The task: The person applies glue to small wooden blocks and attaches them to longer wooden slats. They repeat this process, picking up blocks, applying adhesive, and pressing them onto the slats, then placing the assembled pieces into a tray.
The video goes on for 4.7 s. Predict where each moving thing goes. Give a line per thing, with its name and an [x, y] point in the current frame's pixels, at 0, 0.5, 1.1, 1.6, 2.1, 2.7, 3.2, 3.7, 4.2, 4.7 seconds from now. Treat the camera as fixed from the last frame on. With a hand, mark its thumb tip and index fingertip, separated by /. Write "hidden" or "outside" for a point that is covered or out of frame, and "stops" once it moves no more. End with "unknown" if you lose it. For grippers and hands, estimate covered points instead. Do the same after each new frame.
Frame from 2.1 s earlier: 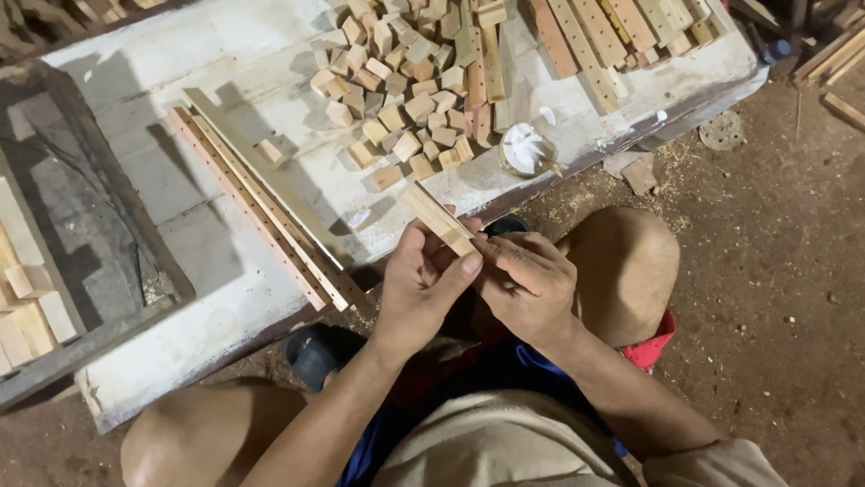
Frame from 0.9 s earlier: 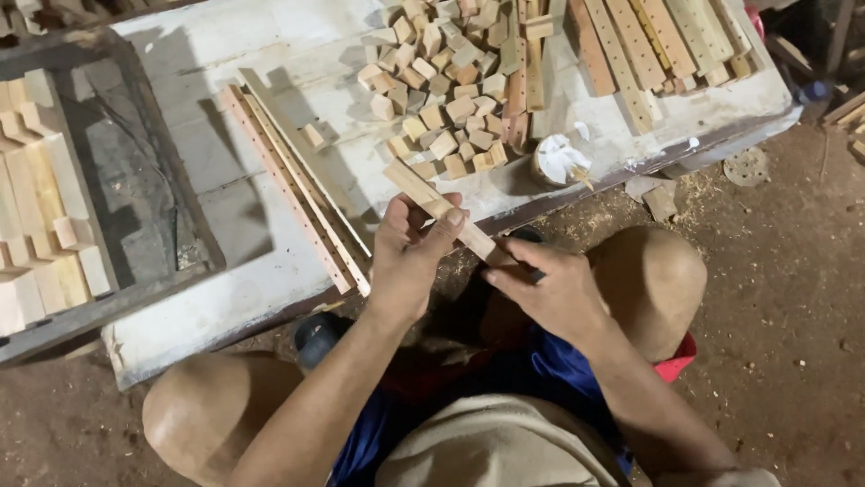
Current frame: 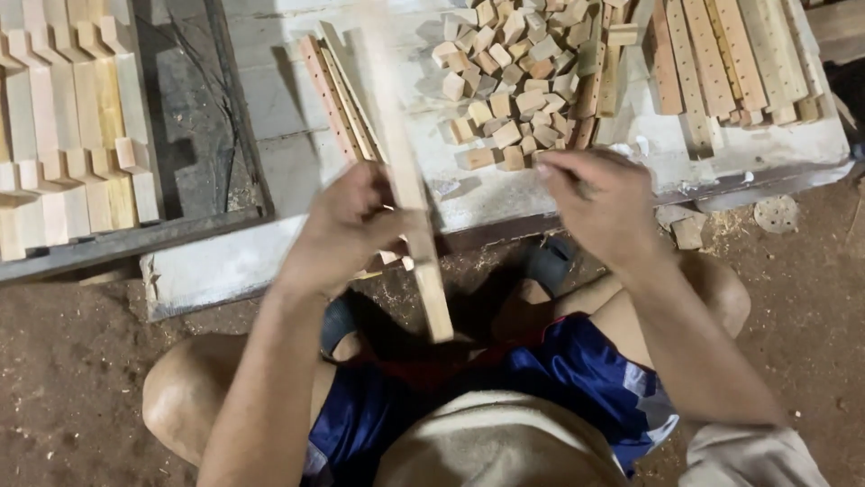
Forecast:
pale wooden slat: [407, 183] [392, 172] [601, 271] [614, 274] [601, 265] [597, 266] [595, 259] [586, 258] [588, 257] [578, 245]
small tan wooden block: [445, 185] [471, 186] [664, 251] [618, 255] [591, 253] [587, 257] [587, 251] [576, 250] [575, 250] [570, 240]
left hand: [421, 220]/[416, 183] [408, 193]/[396, 179] [614, 285]/[600, 250] [628, 275]/[604, 214] [605, 263]/[593, 230] [602, 275]/[588, 230] [607, 273]/[594, 231] [601, 265]/[580, 226] [596, 263]/[580, 226] [588, 248]/[576, 223]
right hand: [541, 171]/[535, 156] [469, 209]/[484, 191] [657, 259]/[670, 254] [615, 275]/[636, 262] [606, 270]/[618, 259] [608, 267]/[610, 267] [597, 262]/[606, 257] [596, 259]/[598, 267] [599, 259]/[604, 275] [580, 254]/[592, 259]

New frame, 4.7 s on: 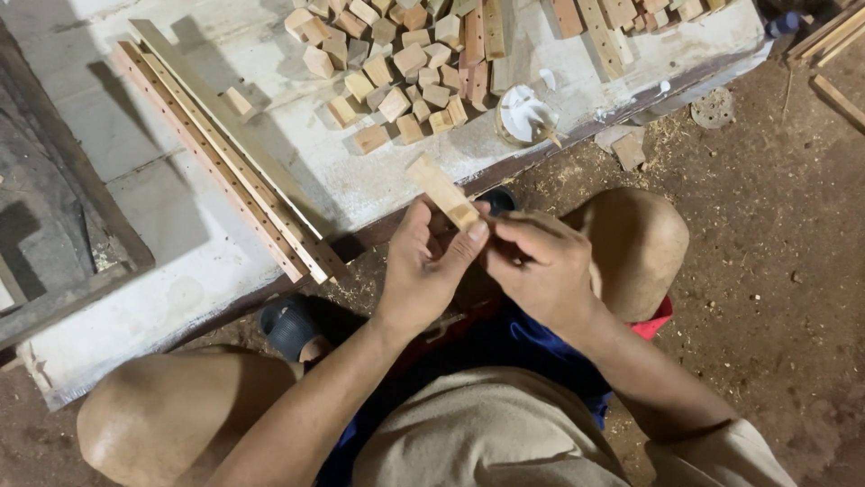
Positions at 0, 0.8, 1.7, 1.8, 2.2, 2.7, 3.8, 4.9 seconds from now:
pale wooden slat: [470, 222] [475, 217] [471, 229] [472, 229] [477, 254] [331, 173] outside outside
left hand: [476, 225]/[464, 197] [435, 211]/[473, 184] [484, 233]/[468, 193] [481, 233]/[467, 195] [465, 211]/[448, 182] [189, 201]/[224, 183] [50, 280]/[33, 283] outside/[96, 165]
right hand: [477, 230]/[488, 234] [478, 238]/[490, 223] [474, 233]/[487, 245] [477, 234]/[488, 244] [479, 243]/[493, 218] [320, 173]/[335, 180] outside [105, 295]/[61, 247]

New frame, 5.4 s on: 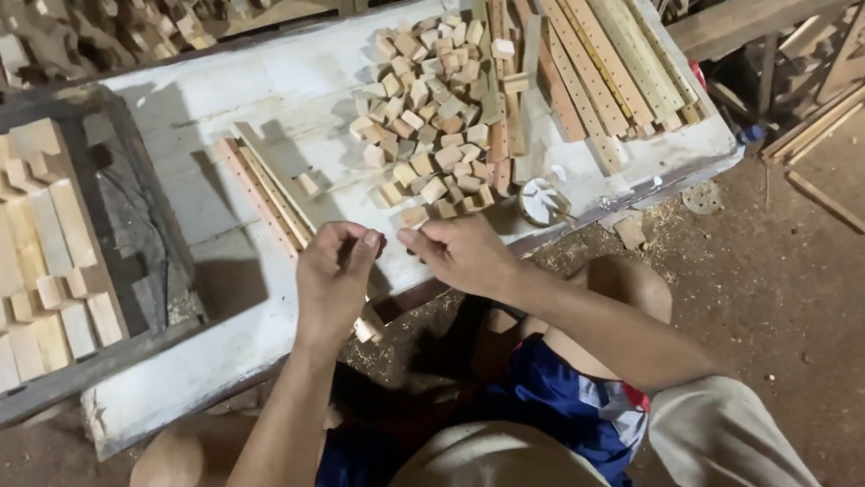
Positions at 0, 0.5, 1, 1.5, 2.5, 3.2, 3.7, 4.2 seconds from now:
small yellowish wooden block: hidden hidden hidden [384, 232] [363, 231] [389, 213] [401, 211] [404, 221]
left hand: [379, 238]/[378, 241] [405, 214]/[398, 203] [406, 223]/[398, 214] [393, 233]/[385, 231] [373, 237]/[359, 223] [393, 224]/[379, 209] [405, 223]/[393, 206] [397, 234]/[383, 224]
right hand: [406, 240]/[432, 269] [477, 139]/[470, 138] [450, 166]/[449, 151] [445, 197]/[443, 202] [426, 141]/[419, 140] [484, 154]/[471, 141] [467, 172]/[469, 165] [468, 160]/[471, 162]

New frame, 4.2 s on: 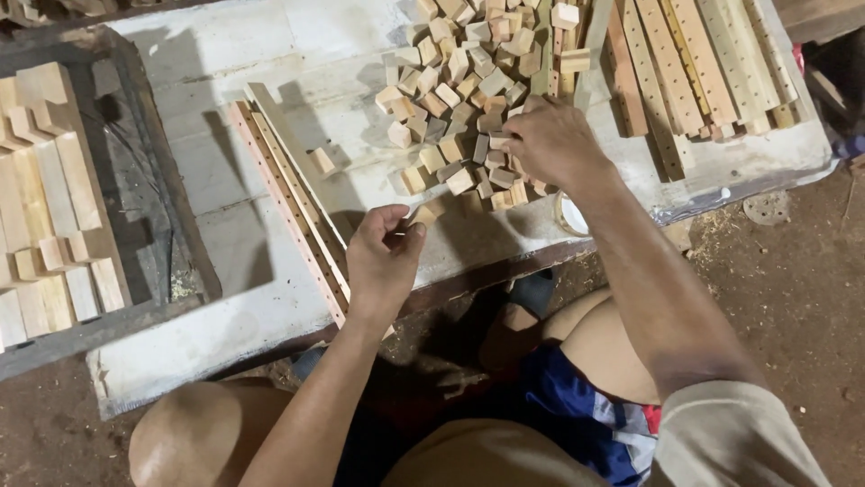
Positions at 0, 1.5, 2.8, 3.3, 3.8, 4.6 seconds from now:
small pale pink wooden block: [461, 180] [384, 213] [409, 215] [411, 208] [412, 224] [421, 211]
small brownish wooden block: hidden hidden [493, 121] [454, 174] [434, 221] hidden
left hand: [418, 226]/[404, 212] [375, 220]/[372, 200] [416, 233]/[403, 198] [414, 224]/[400, 189] [415, 238]/[407, 205] [427, 225]/[414, 189]
right hand: [510, 145]/[513, 147] [452, 162]/[457, 156] [497, 139]/[503, 126] [453, 208]/[478, 176] [427, 251]/[426, 194] [519, 134]/[518, 110]

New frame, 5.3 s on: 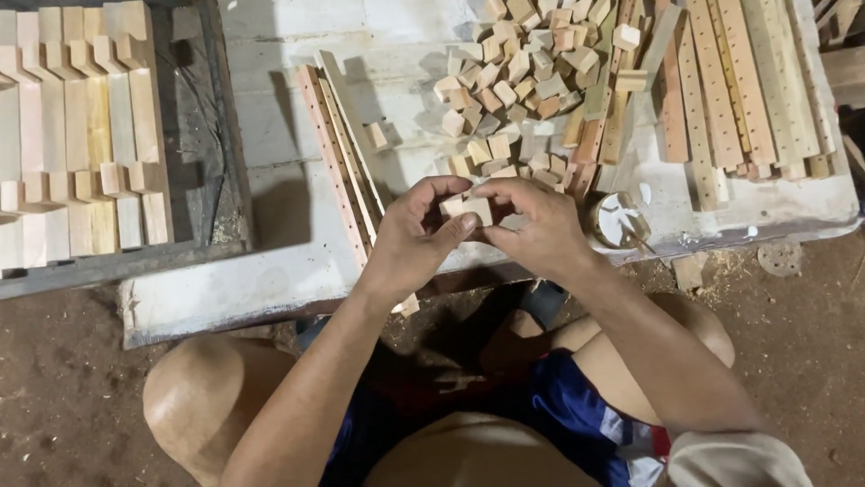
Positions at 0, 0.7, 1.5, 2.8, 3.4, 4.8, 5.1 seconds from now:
small pale pink wooden block: [454, 207] [462, 244] [544, 239] [554, 252] [548, 257] hidden hidden
small cream wooden block: [477, 211] [495, 240] hidden hidden hidden [479, 245] [487, 258]
glue applicator stick: [641, 242] [641, 242] [650, 241] [588, 259] [579, 269] [566, 215] [571, 215]
left hand: [476, 213]/[467, 183] [471, 253]/[462, 230] [543, 253]/[535, 227] [546, 250]/[560, 229] [540, 252]/[554, 235] [461, 265]/[460, 242] [486, 268]/[485, 221]
right hand: [478, 232]/[478, 189] [514, 253]/[497, 224] [652, 253]/[661, 280] [602, 266]/[588, 263] [587, 277]/[578, 268] [573, 236]/[567, 233] [579, 238]/[572, 232]

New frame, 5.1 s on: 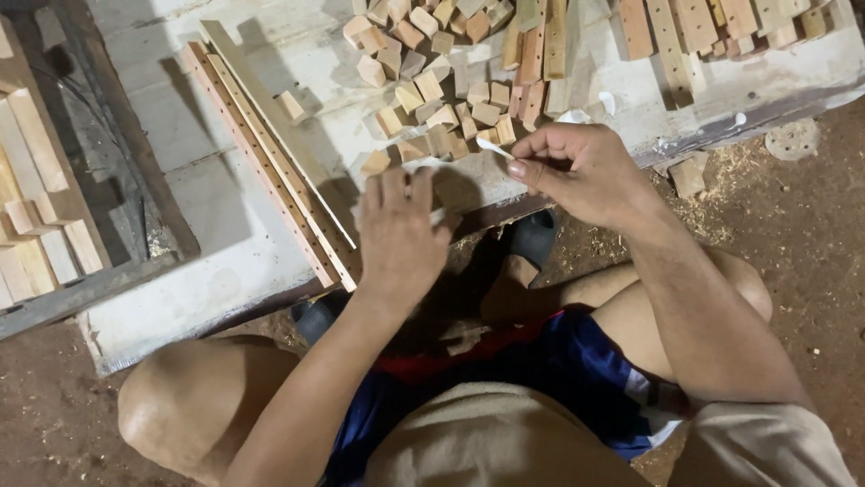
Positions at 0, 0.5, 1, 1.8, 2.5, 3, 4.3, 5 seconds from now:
small cream wooden block: [435, 214] [469, 181] [458, 197] [456, 197] [501, 185] [471, 154] [573, 236] [506, 254]
glue applicator stick: [497, 150] [496, 183] [484, 199] [479, 199] [606, 149] [588, 162] stops
pinkish drilled wooden slat: [257, 165] [257, 165] [257, 165] [257, 165] [257, 165] [257, 165] [519, 273] [513, 278]
left hand: [436, 225]/[423, 175] [466, 207]/[453, 168] [458, 219]/[447, 177] [452, 218]/[442, 179] [504, 208]/[488, 171] [423, 193]/[409, 148] [508, 255]/[503, 225] [510, 277]/[505, 230]
right hand: [518, 173]/[512, 168] [525, 193]/[516, 197] [504, 210]/[496, 200] [500, 208]/[494, 197] [618, 138]/[609, 126] [490, 156]/[484, 174] [575, 251]/[575, 251] [518, 277]/[537, 266]

